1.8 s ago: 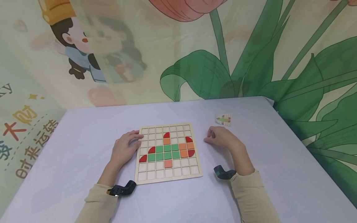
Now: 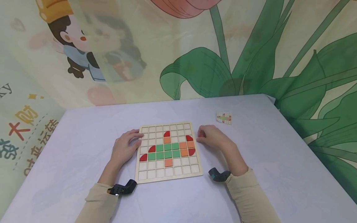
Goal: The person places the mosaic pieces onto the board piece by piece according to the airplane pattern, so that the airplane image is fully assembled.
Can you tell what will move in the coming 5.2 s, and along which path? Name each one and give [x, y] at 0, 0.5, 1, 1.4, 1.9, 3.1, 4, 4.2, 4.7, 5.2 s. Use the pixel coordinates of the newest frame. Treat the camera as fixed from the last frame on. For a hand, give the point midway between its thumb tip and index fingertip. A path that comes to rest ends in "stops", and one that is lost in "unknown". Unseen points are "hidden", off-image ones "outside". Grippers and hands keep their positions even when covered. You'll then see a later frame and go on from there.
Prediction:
red quarter-circle mosaic piece: hidden [202, 143] [196, 140] [179, 152] [170, 165] [167, 172] [167, 170] [169, 168] [170, 166] [167, 170]
right hand: [197, 140] [197, 140] [193, 139] [177, 150] [169, 165] [169, 172] [167, 172] stops

